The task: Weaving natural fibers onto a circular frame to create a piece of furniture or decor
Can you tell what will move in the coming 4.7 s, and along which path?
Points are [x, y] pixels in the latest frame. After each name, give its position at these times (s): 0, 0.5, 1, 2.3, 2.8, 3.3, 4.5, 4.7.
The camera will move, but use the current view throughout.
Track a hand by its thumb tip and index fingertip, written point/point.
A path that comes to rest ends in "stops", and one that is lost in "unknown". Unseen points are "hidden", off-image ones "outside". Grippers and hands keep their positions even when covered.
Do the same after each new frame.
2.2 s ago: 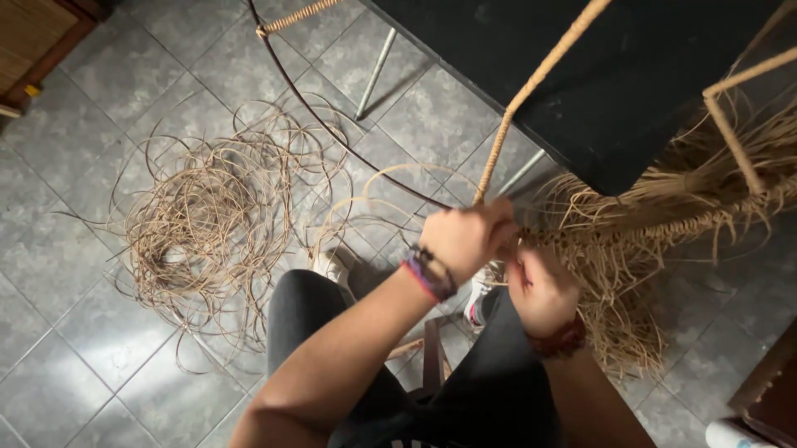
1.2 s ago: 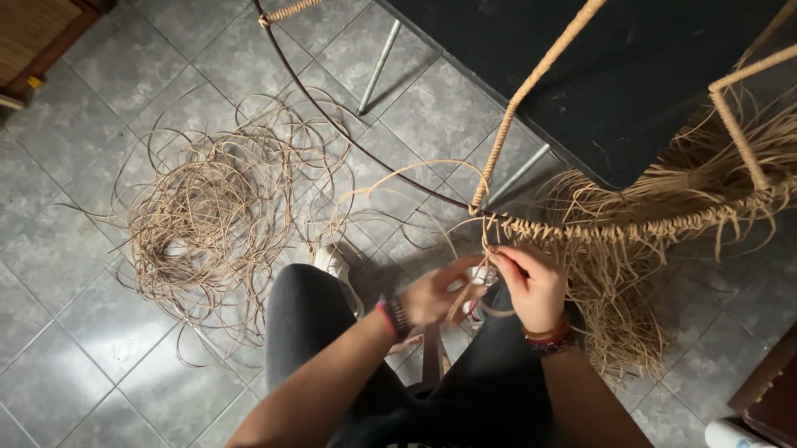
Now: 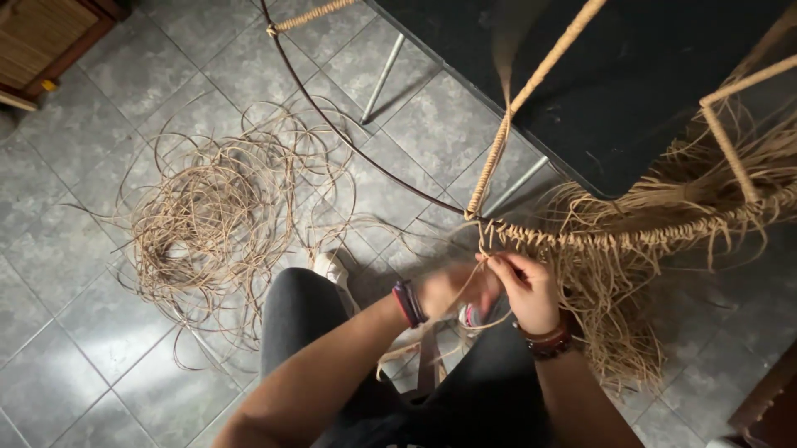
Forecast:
tan fiber strand: [482, 259] [478, 259] [471, 282] [450, 283] [475, 229] [513, 258] hidden hidden
left hand: [487, 287]/[500, 287] [478, 301]/[485, 309] [481, 303]/[480, 285] [469, 251]/[475, 236] [455, 258]/[481, 238] [548, 311]/[559, 292] [290, 237]/[293, 235] [271, 223]/[271, 221]
right hand: [490, 256]/[485, 259] [483, 254]/[477, 253] [503, 265]/[494, 260] [469, 293]/[459, 295] [485, 228]/[489, 212] [505, 236]/[503, 217] [301, 227]/[299, 219] [310, 227]/[311, 227]

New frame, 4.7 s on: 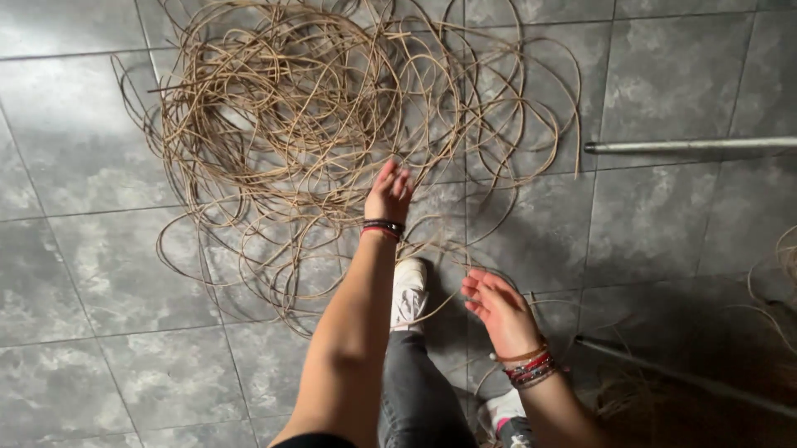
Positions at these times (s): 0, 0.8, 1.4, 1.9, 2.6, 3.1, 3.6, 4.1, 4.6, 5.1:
tan fiber strand: [417, 172] [524, 438] outside outside outside outside outside outside outside outside
left hand: [397, 178]/[395, 167] [453, 414]/[485, 409] outside outside outside outside outside/[429, 435] outside outside outside
right hand: [484, 286]/[474, 272] outside outside outside outside outside outside outside outside outside

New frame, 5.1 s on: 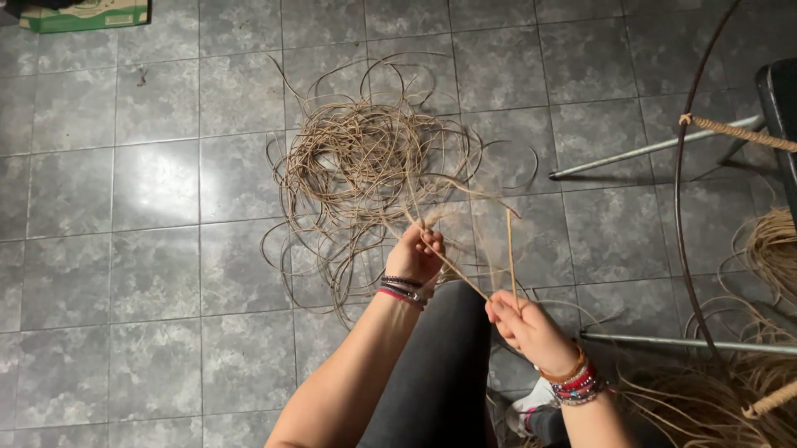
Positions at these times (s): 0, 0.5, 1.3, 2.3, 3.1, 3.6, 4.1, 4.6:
tan fiber strand: [458, 271] [477, 299] [658, 398] outside outside outside outside outside
left hand: [425, 222]/[424, 229] [425, 236]/[440, 235] [605, 333]/[619, 350] outside outside outside outside outside/[679, 429]
right hand: [495, 297]/[495, 321] [489, 303]/[489, 326] [603, 404]/[576, 420] outside outside outside outside outside

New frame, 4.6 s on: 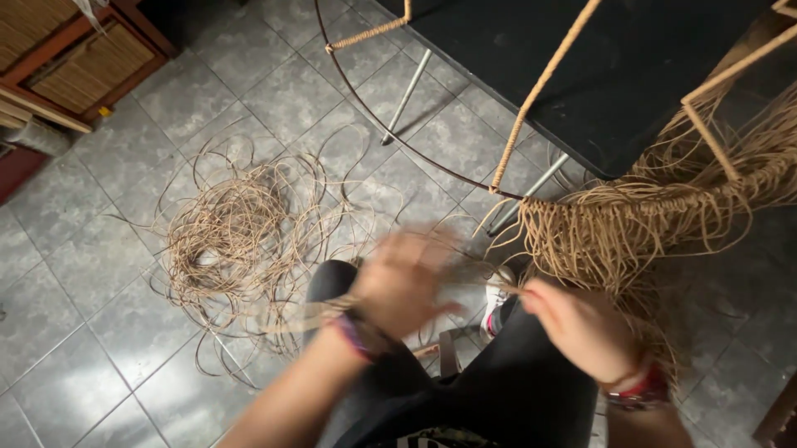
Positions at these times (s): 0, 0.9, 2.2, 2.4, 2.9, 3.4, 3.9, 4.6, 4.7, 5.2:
tan fiber strand: [492, 281] [489, 234] [512, 224] [512, 212] [515, 222] [511, 228] [506, 229] [499, 231] [501, 232] [506, 232]
left hand: [457, 303]/[451, 236] [425, 217]/[418, 215] [506, 268]/[500, 264] [512, 227]/[519, 231] [522, 202]/[513, 191] [514, 225]/[507, 221] [498, 242]/[493, 243] [492, 238]/[491, 269] [490, 239]/[496, 266] [509, 282]/[508, 289]
right hand: [530, 305]/[526, 301] [563, 276]/[564, 281] [519, 241]/[509, 228] [526, 247]/[517, 246] [522, 234]/[520, 229] [518, 239]/[511, 238] [513, 239]/[513, 233] [512, 240]/[509, 233] [511, 239]/[509, 232] [517, 233]/[516, 227]

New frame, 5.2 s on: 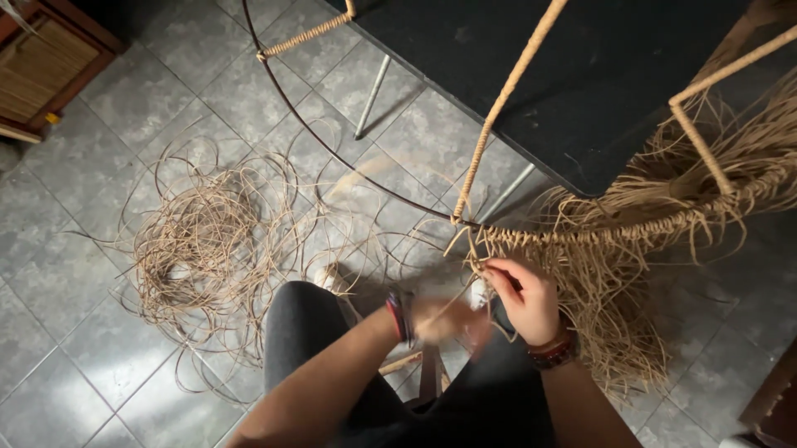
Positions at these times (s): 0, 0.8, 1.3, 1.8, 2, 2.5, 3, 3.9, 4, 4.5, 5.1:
tan fiber strand: [476, 269] [475, 270] [475, 273] [475, 273] [478, 269] [491, 256] [485, 251] [488, 240] [494, 245] [481, 265] hidden
left hand: [480, 325]/[479, 335] [480, 312]/[484, 312] [476, 325]/[478, 315] [440, 318]/[433, 301] [482, 291]/[476, 269] [500, 201]/[486, 201] [494, 171]/[480, 177] [462, 249]/[467, 249] [475, 255]/[479, 258] [471, 314]/[482, 305] [280, 266]/[285, 259]
right hand: [487, 271]/[485, 264] [484, 271]/[483, 266] [486, 274]/[484, 268] [487, 275]/[482, 271] [489, 276]/[487, 274] [494, 285]/[485, 290] [486, 297]/[478, 307] [476, 234]/[481, 225] [480, 235]/[485, 227] [472, 271]/[473, 266] [299, 263]/[296, 253]

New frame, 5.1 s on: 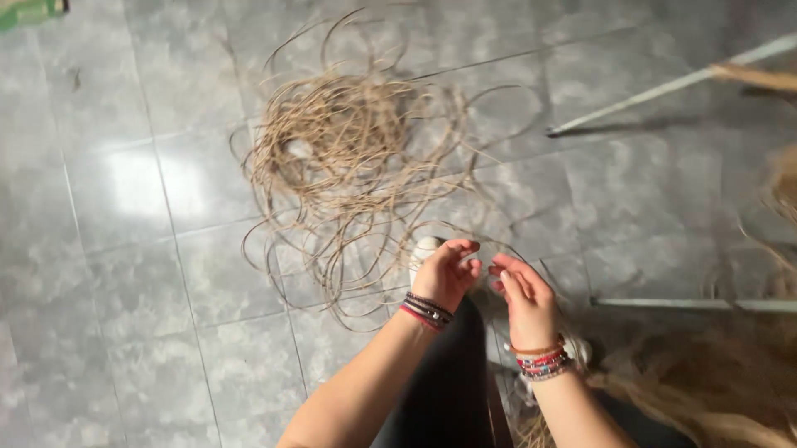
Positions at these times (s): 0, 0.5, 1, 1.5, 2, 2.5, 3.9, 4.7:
tan fiber strand: hidden hidden [433, 176] [442, 234] [525, 301] [519, 306] outside outside
left hand: [459, 247]/[468, 244] [420, 180]/[419, 179] [426, 171]/[432, 186] [438, 248]/[452, 214] [546, 416]/[541, 406] [534, 366]/[531, 377] outside [693, 426]/[688, 431]
right hand: [501, 273]/[501, 257] [451, 193]/[450, 185] [469, 182]/[455, 188] [456, 255]/[453, 270] [528, 324]/[506, 318] [534, 370]/[531, 325] outside outside

